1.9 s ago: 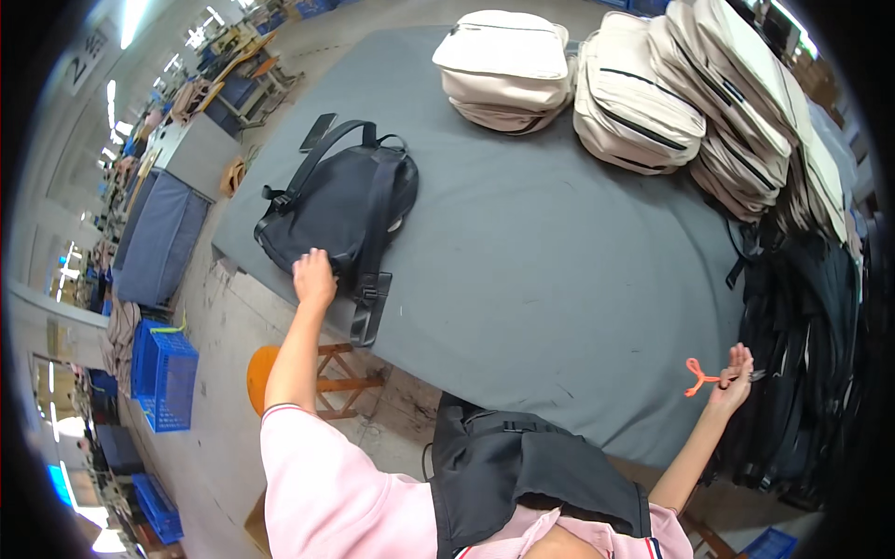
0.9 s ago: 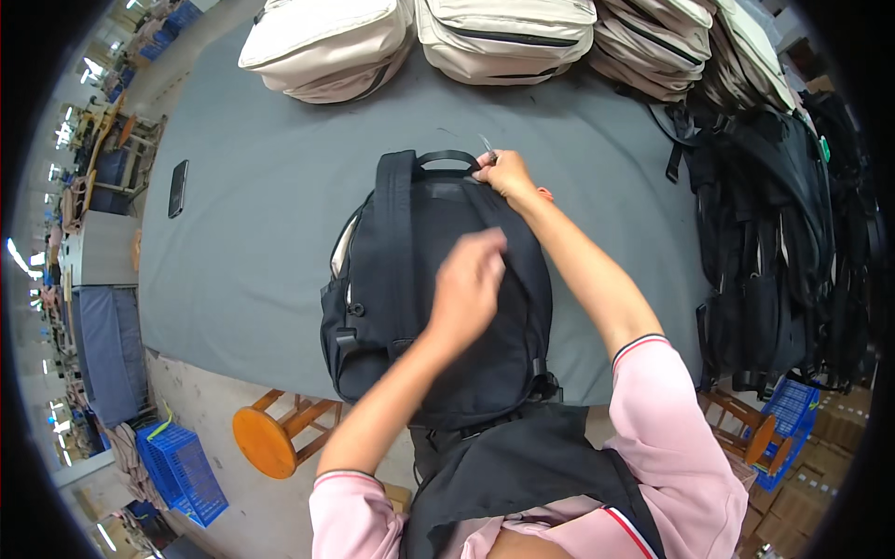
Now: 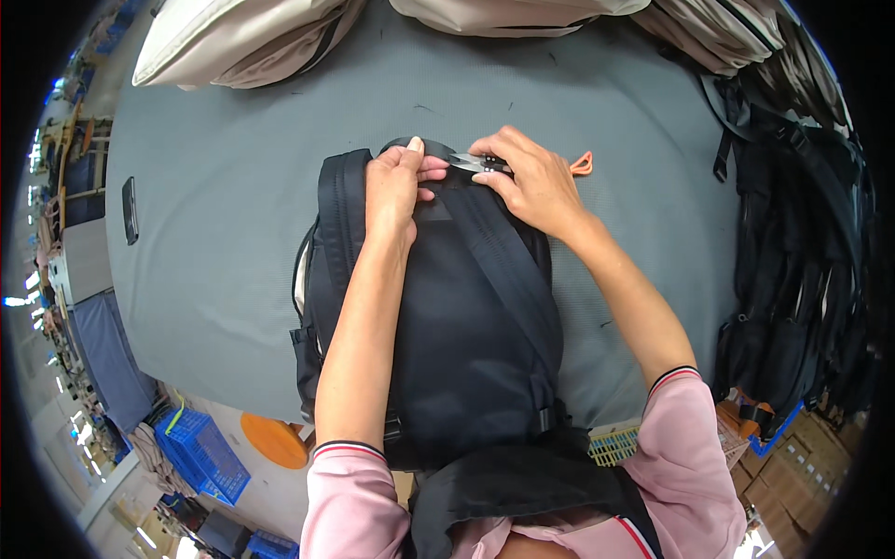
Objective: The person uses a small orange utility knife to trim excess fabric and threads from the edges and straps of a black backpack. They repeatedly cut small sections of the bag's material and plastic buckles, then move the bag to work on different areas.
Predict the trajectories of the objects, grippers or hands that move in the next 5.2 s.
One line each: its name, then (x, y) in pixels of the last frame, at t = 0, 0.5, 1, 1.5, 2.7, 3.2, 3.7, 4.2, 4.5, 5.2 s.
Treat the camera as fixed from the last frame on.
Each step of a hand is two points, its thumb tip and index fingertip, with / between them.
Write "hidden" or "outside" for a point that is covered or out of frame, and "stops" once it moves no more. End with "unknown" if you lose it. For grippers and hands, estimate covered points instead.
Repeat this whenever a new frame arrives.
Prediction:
black backpack: (436, 307) (436, 305) (433, 305) (429, 298) (431, 296) (436, 294) (435, 293) (436, 292) (434, 290) (427, 287)
thread snips with orange loop: (482, 164) (473, 164) (486, 151) (472, 140) (476, 140) (499, 134) (476, 148) (469, 152) (467, 149) (481, 132)
left hand: (419, 137)/(432, 157) (421, 137)/(430, 155) (426, 166)/(427, 176) (405, 142)/(423, 136) (434, 133)/(437, 143) (433, 132)/(437, 142) (432, 131)/(437, 141) (432, 132)/(436, 142) (429, 125)/(435, 140) (344, 113)/(363, 114)
right hand: (482, 176)/(483, 155) (479, 173)/(476, 154) (468, 166)/(477, 140) (450, 160)/(449, 155) (451, 147)/(448, 143) (471, 157)/(480, 156) (483, 156)/(475, 139) (478, 157)/(467, 143) (475, 156)/(465, 142) (477, 142)/(475, 123)

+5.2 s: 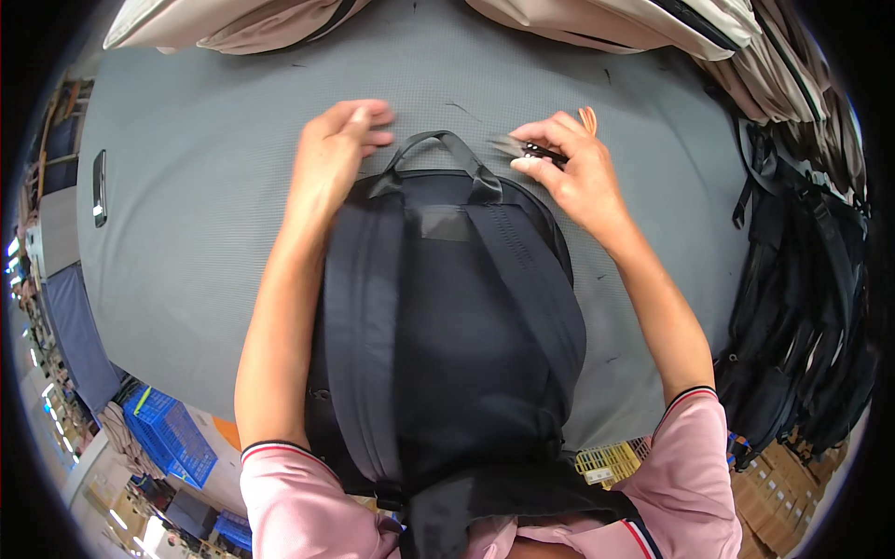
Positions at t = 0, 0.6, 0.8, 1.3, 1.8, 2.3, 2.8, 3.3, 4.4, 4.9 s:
thread snips with orange loop: (529, 151) (454, 131) (471, 124) (480, 150) (470, 150) (465, 152) (476, 145) (494, 166) (555, 352) (529, 398)
left hand: (364, 101)/(383, 104) (413, 169)/(402, 152) (426, 178)/(431, 161) (430, 170)/(438, 154) (430, 172)/(439, 154) (436, 170)/(441, 153) (433, 169)/(440, 149) (423, 179)/(431, 138) (395, 341)/(371, 304) (518, 221)/(491, 182)
right hand: (521, 161)/(522, 139) (462, 140)/(458, 131) (457, 144)/(459, 136) (493, 158)/(484, 135) (487, 155)/(472, 137) (484, 155)/(470, 138) (480, 147)/(470, 133) (489, 178)/(492, 156) (529, 354)/(565, 349) (509, 400)/(541, 388)

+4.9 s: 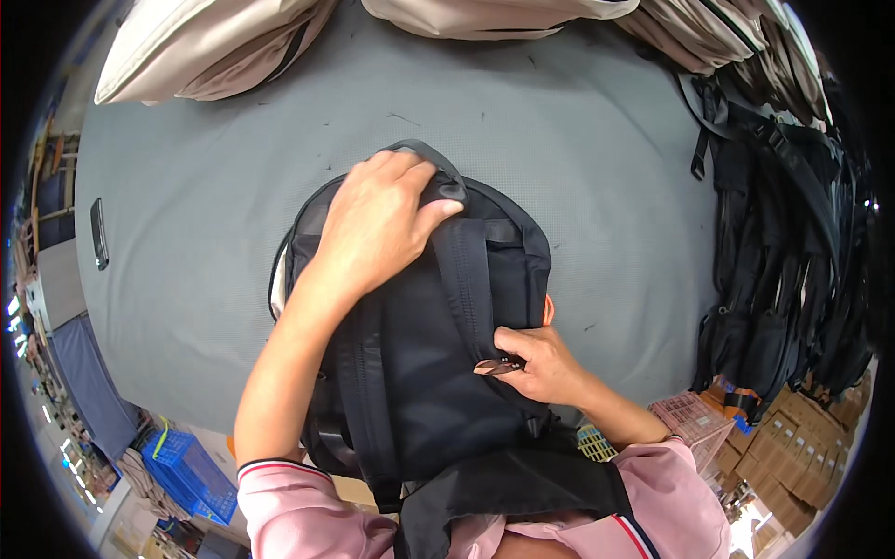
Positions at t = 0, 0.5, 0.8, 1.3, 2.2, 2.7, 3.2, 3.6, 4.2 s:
black backpack: (420, 321) (427, 351) (425, 399) (454, 449) (450, 480) (453, 475) (455, 473) (456, 462) (453, 460)
thread snips with orange loop: (499, 366) (532, 265) (519, 388) (567, 458) (552, 494) (572, 482) (560, 490) (570, 463) (567, 449)
left hand: (452, 200)/(427, 173) (493, 201)/(441, 211) (483, 316)/(475, 335) (518, 418)/(519, 387) (530, 463)/(532, 418) (532, 455)/(531, 412) (527, 449)/(524, 429) (533, 434)/(527, 395) (508, 458)/(498, 435)
right hand: (481, 371)/(510, 356) (496, 285)/(513, 286) (489, 386)/(525, 385) (551, 459)/(571, 441) (567, 494)/(574, 490) (572, 492)/(577, 477) (566, 489)/(560, 481) (571, 480)/(578, 444) (529, 454)/(550, 418)

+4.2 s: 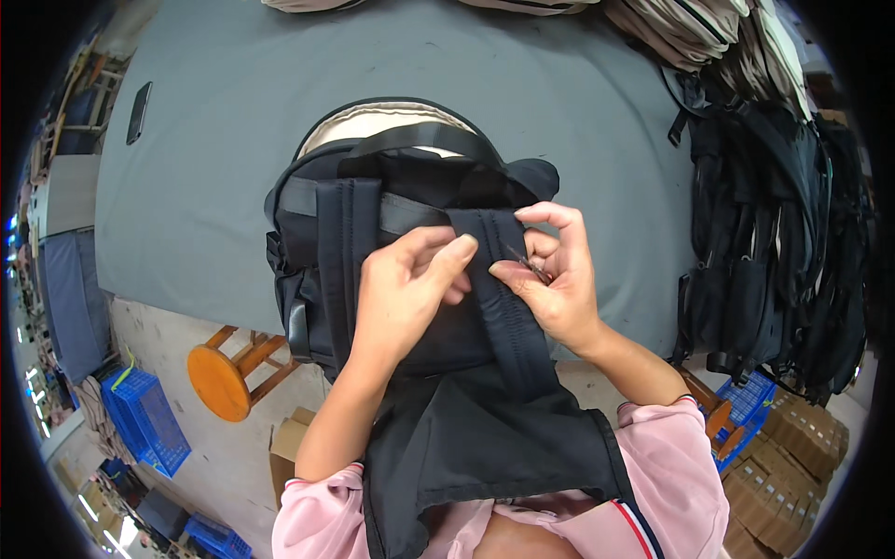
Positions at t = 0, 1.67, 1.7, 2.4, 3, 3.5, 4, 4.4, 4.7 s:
black backpack: (413, 254) (392, 190) (394, 191) (385, 191) (381, 207) (384, 205) (374, 223) (379, 234) (380, 230)
thread snips with orange loop: (531, 267) (478, 133) (479, 135) (474, 175) (385, 66) (460, 47) (565, 196) (559, 93) (573, 142)
left hand: (469, 243)/(462, 247) (349, 129)/(331, 105) (309, 113)/(288, 95) (328, 142)/(332, 142) (326, 172)/(331, 163) (311, 198)/(314, 186) (256, 211)/(268, 214) (244, 137)/(251, 151) (248, 175)/(265, 173)
right hand: (492, 269)/(513, 218) (457, 158)/(463, 120) (452, 165)/(460, 123) (485, 181)/(455, 134) (391, 77)/(389, 75) (437, 43)/(438, 45) (539, 210)/(551, 212) (531, 78)/(545, 102) (544, 122)/(554, 110)

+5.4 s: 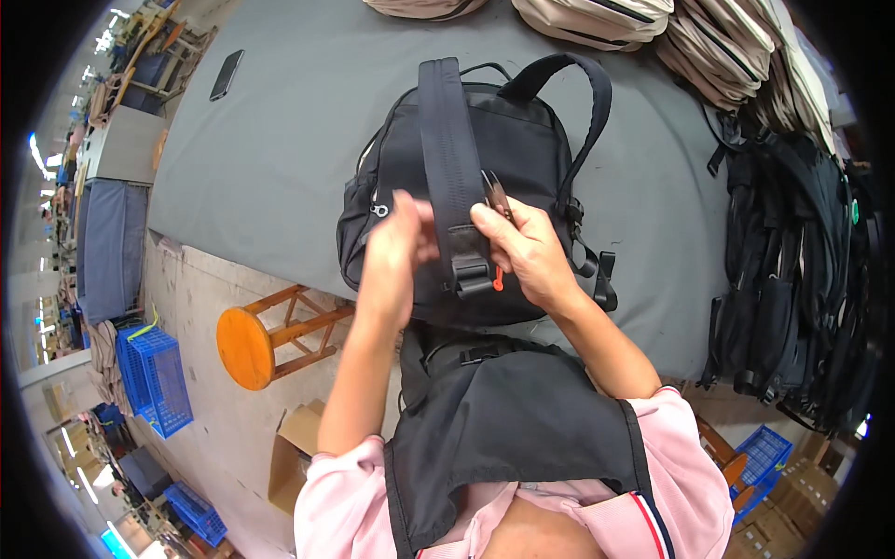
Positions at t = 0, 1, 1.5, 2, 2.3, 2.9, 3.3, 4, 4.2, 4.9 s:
black backpack: (461, 203) (481, 193) (477, 196) (474, 197) (456, 201) (458, 208) (461, 208) (481, 204) stops
thread snips with orange loop: (498, 201) (520, 241) (512, 251) (509, 252) (506, 228) (513, 235) (478, 243) (517, 246) stops
left hand: (430, 207)/(442, 206) (493, 259)/(482, 234) (485, 266)/(479, 246) (480, 274)/(477, 252) (471, 291)/(481, 283) (465, 324)/(419, 264) (461, 334)/(452, 306) (474, 270)/(478, 254) (481, 276)/(480, 254) (481, 277)/(485, 254)
right hand: (478, 208)/(468, 224) (524, 251)/(531, 226) (513, 261)/(523, 235) (512, 264)/(517, 238) (484, 252)/(492, 226) (475, 244)/(502, 234) (458, 249)/(474, 231) (510, 262)/(514, 236) (522, 261)/(516, 233) (520, 255)/(509, 234)

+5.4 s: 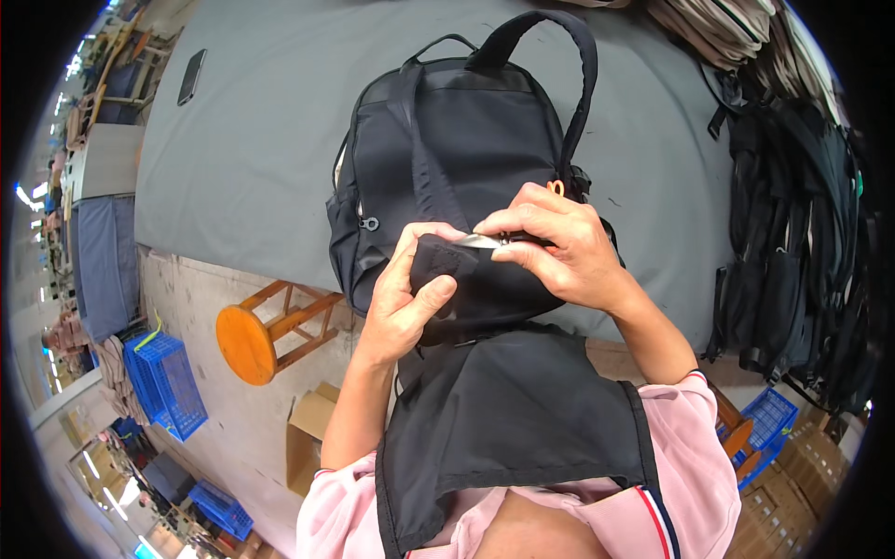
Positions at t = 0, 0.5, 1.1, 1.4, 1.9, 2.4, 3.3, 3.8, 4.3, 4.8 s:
thread snips with orange loop: (495, 240) (506, 282) (474, 236) (489, 235) (478, 263) (501, 256) (510, 280) (535, 236) (565, 264) (514, 253)
left hand: (456, 280)/(458, 246) (469, 155)/(456, 114) (432, 278)/(421, 254) (443, 285)/(425, 257) (448, 263)/(465, 262) (456, 294)/(466, 242) (475, 291)/(453, 227) (487, 282)/(477, 252) (497, 263)/(490, 253) (488, 260)/(486, 259)
right hand: (505, 252)/(491, 226) (487, 286)/(473, 247) (473, 244)/(458, 233) (476, 241)/(463, 227) (469, 269)/(457, 252) (501, 272)/(501, 240) (514, 289)/(514, 260) (511, 253)/(521, 264) (538, 266)/(552, 243) (519, 267)/(530, 244)

